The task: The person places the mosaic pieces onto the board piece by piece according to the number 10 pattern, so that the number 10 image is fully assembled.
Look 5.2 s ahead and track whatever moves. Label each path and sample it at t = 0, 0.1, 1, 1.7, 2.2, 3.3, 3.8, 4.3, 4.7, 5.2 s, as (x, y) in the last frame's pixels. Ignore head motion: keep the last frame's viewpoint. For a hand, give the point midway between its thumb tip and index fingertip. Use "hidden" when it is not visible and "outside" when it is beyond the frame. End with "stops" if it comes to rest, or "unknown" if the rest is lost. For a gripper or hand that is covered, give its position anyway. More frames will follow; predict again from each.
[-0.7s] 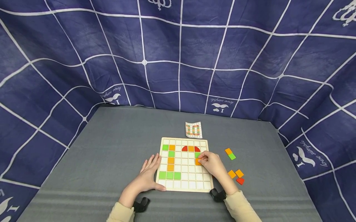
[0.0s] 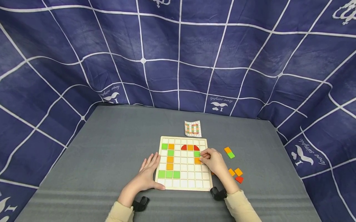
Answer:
orange square tile: (215, 171) (215, 171) (214, 170) (215, 170) (208, 163) (198, 168) stops
right hand: (200, 159) (204, 158) (211, 174) (214, 173) (206, 166) (196, 169) (203, 163) (232, 154) (233, 170) (237, 180)

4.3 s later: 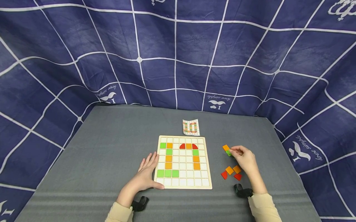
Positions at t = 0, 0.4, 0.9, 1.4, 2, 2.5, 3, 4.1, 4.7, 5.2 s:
red quarter-circle tile: (238, 176) (238, 176) (239, 174) (238, 176) (233, 177) (212, 171) (199, 173) stops
right hand: (230, 152) (231, 168) (236, 178) (237, 180) (227, 180) (207, 175) (196, 175) (195, 175) (220, 156) (229, 152)

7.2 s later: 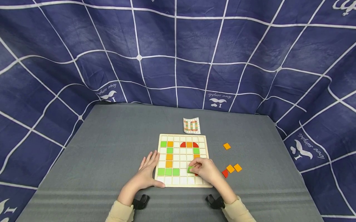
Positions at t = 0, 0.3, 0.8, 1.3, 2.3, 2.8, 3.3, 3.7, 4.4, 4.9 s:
red quarter-circle tile: (225, 173) (225, 173) (225, 173) (225, 173) (225, 172) (226, 172) (220, 172) (200, 167) (184, 169) (183, 171)
right hand: (188, 171) (188, 173) (189, 173) (191, 170) (223, 174) (222, 175) (215, 176) (196, 171) (181, 172) (182, 174)

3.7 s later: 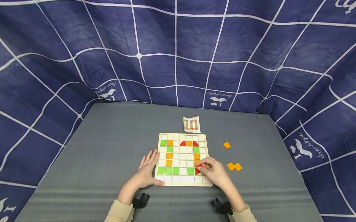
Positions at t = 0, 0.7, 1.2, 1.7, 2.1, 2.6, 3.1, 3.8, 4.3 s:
red quarter-circle tile: (200, 166) (183, 168) stops
orange square tile: (227, 145) (227, 145) (227, 145) (227, 145) (227, 145) (227, 145) (227, 144) (226, 145) (212, 143)
right hand: (196, 170) (181, 171) (182, 173) (181, 172) (187, 164) (224, 145) (228, 147) (226, 147) (212, 144)

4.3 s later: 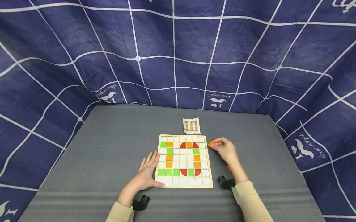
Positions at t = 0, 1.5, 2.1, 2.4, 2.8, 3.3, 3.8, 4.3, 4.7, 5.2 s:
orange square tile: (212, 144) (184, 164) stops
right hand: (212, 146) (182, 164) (181, 166) (181, 165) (189, 159) (208, 155) (231, 156) (238, 166) (238, 169) (233, 166)

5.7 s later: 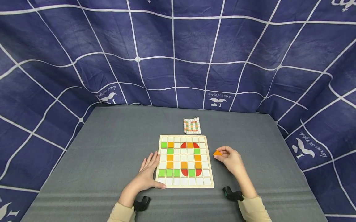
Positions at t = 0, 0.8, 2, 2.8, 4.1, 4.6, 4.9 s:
orange square tile: (218, 154) (186, 155) (184, 158) stops
right hand: (216, 156) (184, 156) (181, 159) (194, 153) (231, 168) stops

